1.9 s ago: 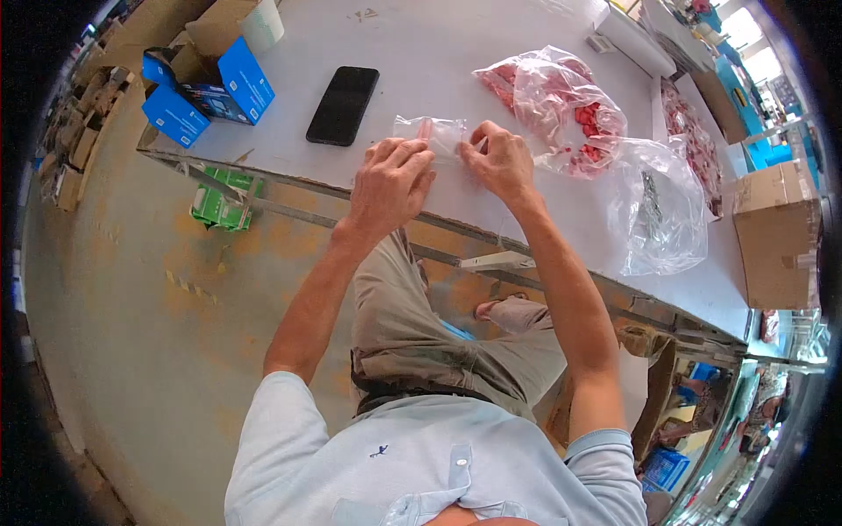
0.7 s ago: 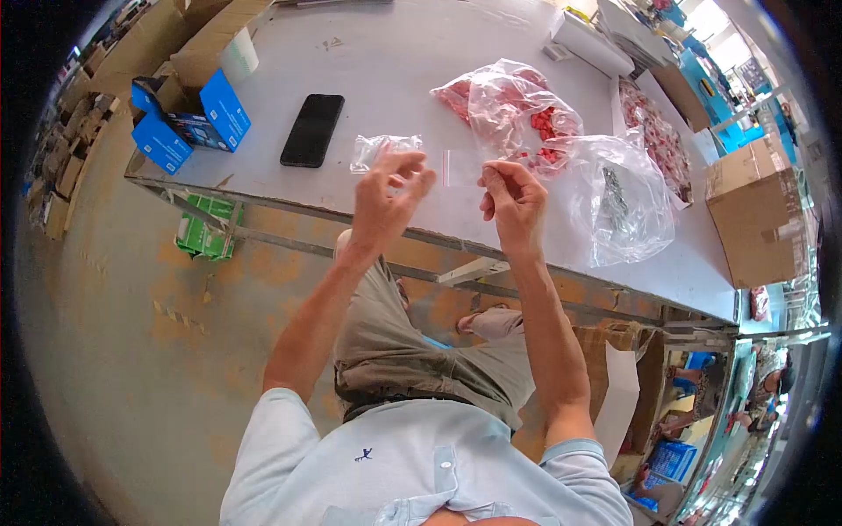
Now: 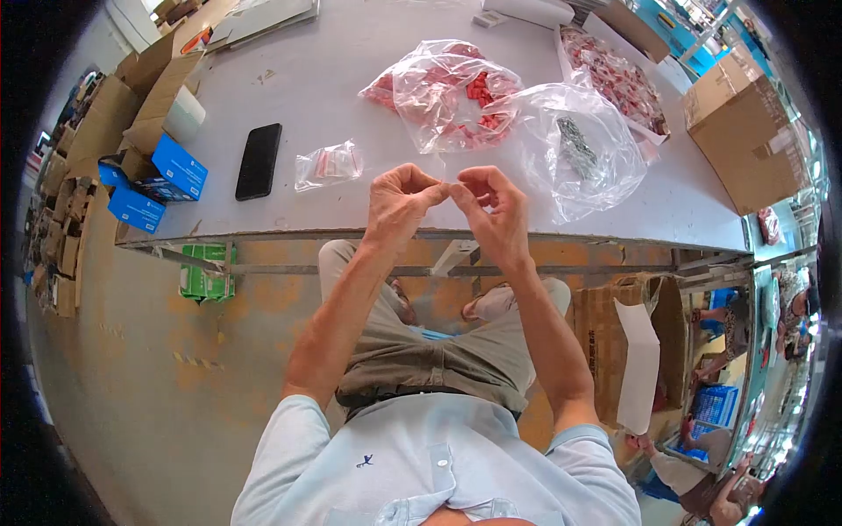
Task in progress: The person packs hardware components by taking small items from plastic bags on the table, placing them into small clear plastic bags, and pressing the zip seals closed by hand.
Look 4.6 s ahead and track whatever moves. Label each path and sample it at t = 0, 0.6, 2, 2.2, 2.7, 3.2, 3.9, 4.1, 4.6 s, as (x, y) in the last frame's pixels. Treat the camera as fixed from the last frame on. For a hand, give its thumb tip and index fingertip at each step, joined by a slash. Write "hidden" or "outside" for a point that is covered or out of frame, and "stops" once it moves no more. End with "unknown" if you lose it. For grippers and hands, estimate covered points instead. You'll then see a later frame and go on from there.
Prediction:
small clear zip bag: (449, 175) (465, 190) (478, 186) (472, 187) (472, 189) (470, 186) (474, 194) (479, 191) (486, 182)
left hand: (446, 187)/(438, 191) (462, 203)/(459, 203) (468, 196)/(467, 197) (464, 200)/(465, 200) (462, 194)/(462, 199) (466, 193)/(466, 195) (461, 186)/(460, 188) (464, 200)/(470, 193) (476, 193)/(478, 187)
right hand: (455, 185)/(460, 176) (471, 194)/(465, 198) (484, 197)/(482, 197) (478, 199)/(478, 199) (479, 199)/(482, 200) (475, 189)/(473, 196) (489, 192)/(492, 199) (489, 190)/(493, 197) (569, 150)/(566, 146)

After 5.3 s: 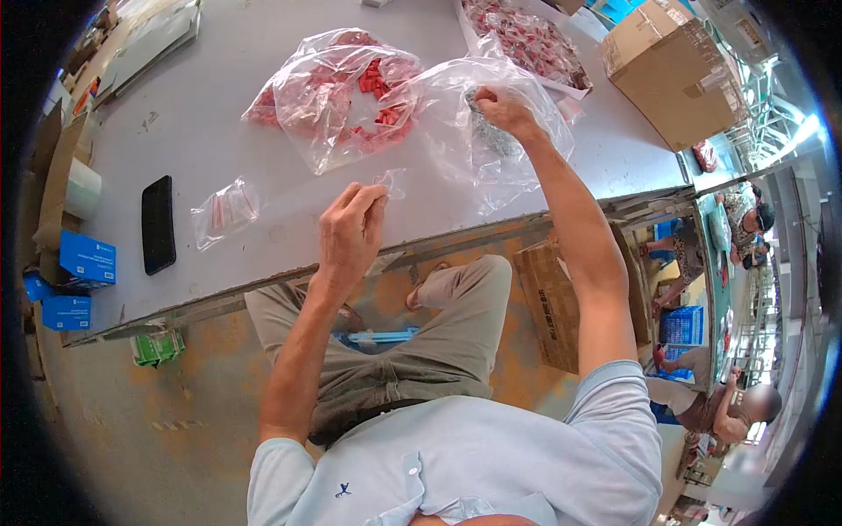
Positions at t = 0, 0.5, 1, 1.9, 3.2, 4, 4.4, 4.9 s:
small clear zip bag: (392, 184) (392, 186) (384, 182) (392, 193) (357, 190) (362, 195) (362, 194) (367, 201)
small metal screws: hidden (470, 114) (388, 153) (389, 186) hidden hidden hidden hidden
left hand: (382, 197)/(382, 189) (382, 197)/(381, 191) (383, 196)/(385, 189) (386, 203)/(386, 195) (351, 197)/(350, 192) (354, 201)/(358, 196) stops
right hand: (480, 102)/(477, 99) (476, 110)/(477, 102) (393, 163)/(395, 148) (405, 188)/(396, 180) (370, 130)/(363, 118) (370, 86)/(363, 84) (364, 96)/(361, 90) (362, 182)/(369, 175)

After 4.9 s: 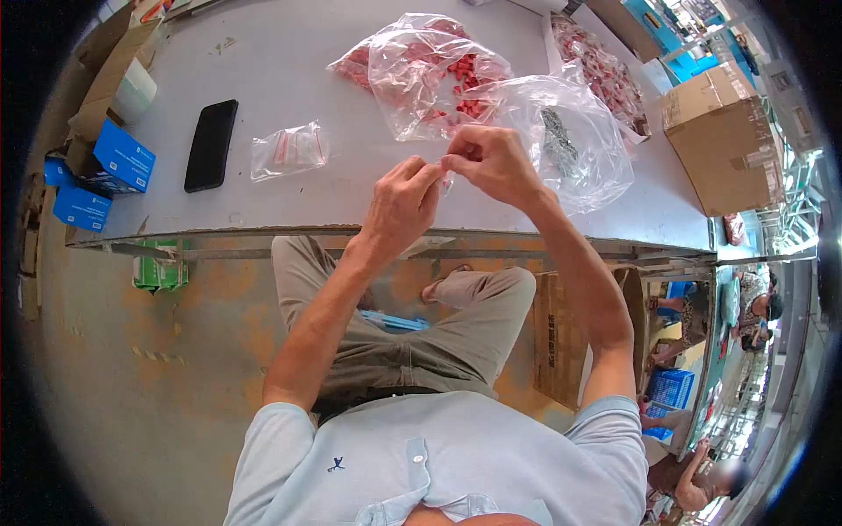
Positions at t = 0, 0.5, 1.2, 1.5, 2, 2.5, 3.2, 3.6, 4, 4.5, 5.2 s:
small clear zip bag: (446, 179) (448, 177) (447, 193) (439, 197) (445, 189) (438, 195) (444, 198) (631, 97) hidden hidden hidden
small clear zip bag: hidden hidden hidden hidden hidden hidden hidden hidden hidden (306, 146) (372, 173)
red plastic wall plugs: (445, 160) (445, 185) (437, 202) (428, 206) (434, 194) (426, 202) (440, 205) hidden hidden hidden hidden
left hand: (437, 178)/(442, 172) (432, 174)/(439, 168) (438, 175)/(440, 173) (436, 180)/(436, 176) (430, 176)/(431, 173) (437, 181)/(437, 177) (439, 187)/(441, 183) (438, 175)/(439, 170) (424, 222)/(421, 215) (307, 198)/(292, 175) (349, 175)/(353, 170)
right hand: (446, 159)/(453, 156) (455, 166)/(453, 161) (456, 174)/(451, 173) (447, 182)/(444, 179) (463, 176)/(457, 176) (450, 179)/(449, 178) (468, 186)/(464, 182) (633, 93)/(630, 90) (457, 157)/(452, 155) (327, 145)/(341, 141) (406, 170)/(402, 177)

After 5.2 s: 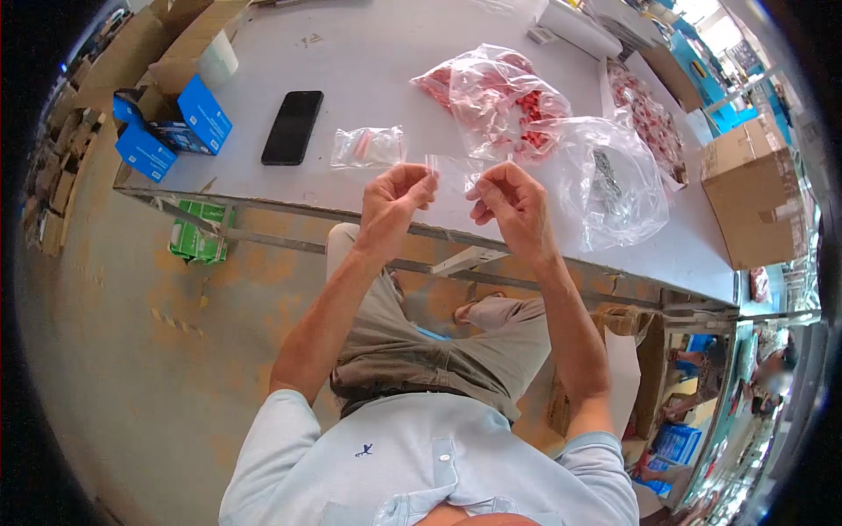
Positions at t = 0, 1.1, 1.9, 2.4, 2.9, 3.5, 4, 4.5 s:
small clear zip bag: (454, 178) (506, 214) (512, 208) (512, 203) (518, 211) (530, 218) (537, 202) (535, 200)
left hand: (433, 176)/(434, 173) (505, 221)/(502, 219) (503, 211)/(502, 210) (508, 211)/(509, 212) (507, 206)/(506, 208) (520, 226)/(532, 218) (522, 204)/(526, 197) (519, 200)/(524, 193)
right hand: (484, 180)/(480, 185) (515, 215)/(509, 217) (517, 212)/(509, 217) (519, 209)/(514, 212) (533, 216)/(535, 218) (540, 217)/(537, 219) (610, 168)/(612, 160) (606, 170)/(604, 171)

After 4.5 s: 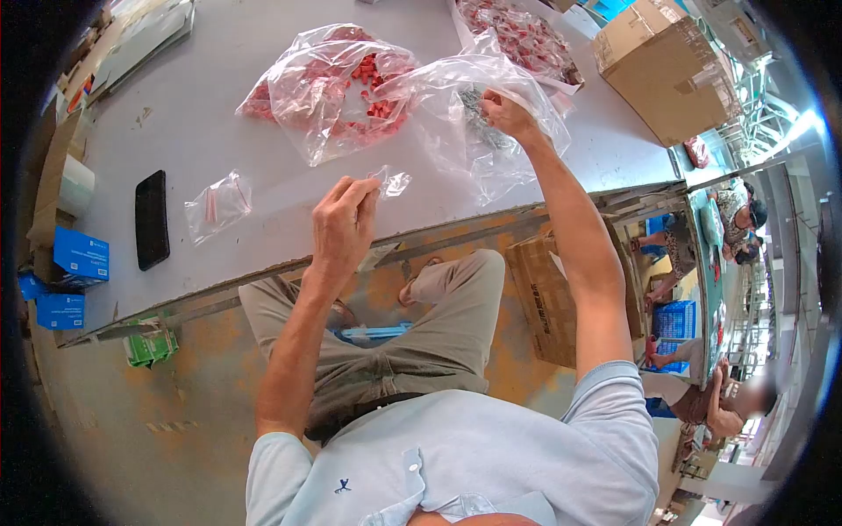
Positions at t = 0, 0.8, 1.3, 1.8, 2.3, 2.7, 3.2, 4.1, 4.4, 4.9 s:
small clear zip bag: (392, 183) (386, 181) (378, 182) (378, 187) (378, 186) (351, 179) (341, 178) (347, 194) (350, 188) (357, 187)
large clear bag of screws: (487, 124) (487, 124) (487, 124) (487, 124) (487, 124) (487, 124) (487, 124) (487, 124) (486, 128) (507, 120)
small metal screws: hidden (477, 100) (395, 157) (379, 180) hidden hidden hidden hidden hidden hidden
left hand: (374, 191)/(376, 181) (372, 192)/(374, 182) (370, 191)/(371, 181) (369, 197)/(374, 187) (357, 193)/(360, 184) (333, 189)/(337, 181) (330, 187)/(330, 180) (337, 193)/(341, 184) (342, 194)/(343, 186) (344, 193)/(344, 184)
right hand: (480, 105)/(479, 106) (481, 95)/(478, 99) (400, 160)/(395, 157) (388, 180)/(381, 173) (410, 156)/(401, 149) (410, 102)/(401, 97) (364, 97)/(365, 90) (352, 178)/(347, 175) (382, 128)/(375, 84) (451, 123)/(436, 113)

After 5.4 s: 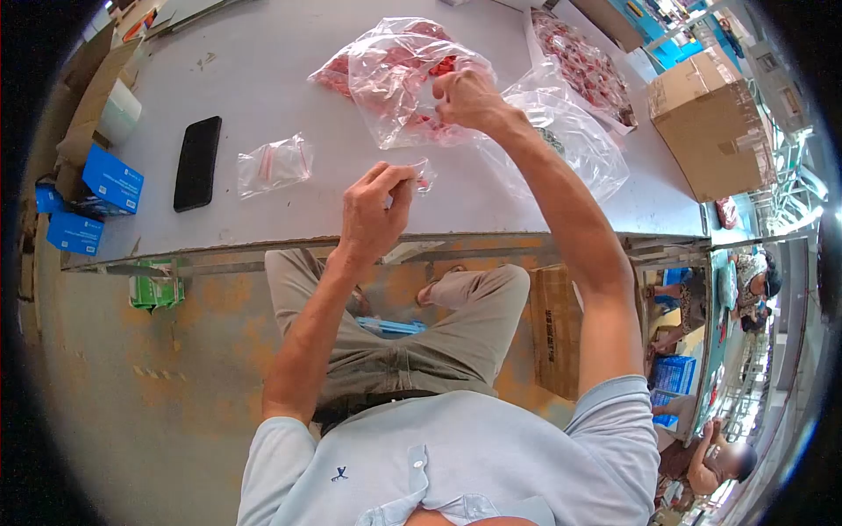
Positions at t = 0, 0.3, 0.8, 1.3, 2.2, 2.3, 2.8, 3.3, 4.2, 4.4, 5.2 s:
small clear zip bag: (421, 176) (421, 176) (421, 181) (426, 190) (417, 203) (423, 190) (568, 73) hidden hidden hidden hidden
small clear zip bag: hidden hidden hidden hidden hidden hidden hidden hidden (288, 162) (289, 160) (316, 144)
red plastic wall plug: (421, 183) (420, 181) (418, 185) (423, 199) (409, 212) (416, 199) (557, 69) hidden hidden hidden hidden
red plastic wall plug: hidden hidden (418, 167) (419, 188) (407, 204) (415, 190) (568, 66) hidden hidden hidden hidden
left hand: (410, 179)/(412, 171) (409, 177)/(412, 172) (412, 182)/(415, 175) (406, 181)/(413, 171) (414, 183)/(414, 182) (410, 180)/(409, 178) (416, 188)/(418, 175) (418, 192)/(418, 191) (264, 212)/(258, 200) stops
right hand: (444, 103)/(444, 101) (448, 104)/(440, 101) (421, 161)/(421, 160) (429, 171)/(426, 168) (425, 181)/(421, 179) (431, 176)/(429, 173) (588, 81)/(578, 75) (625, 150)/(621, 147) (300, 159)/(305, 149) (303, 156)/(313, 149) (333, 126)/(331, 122)

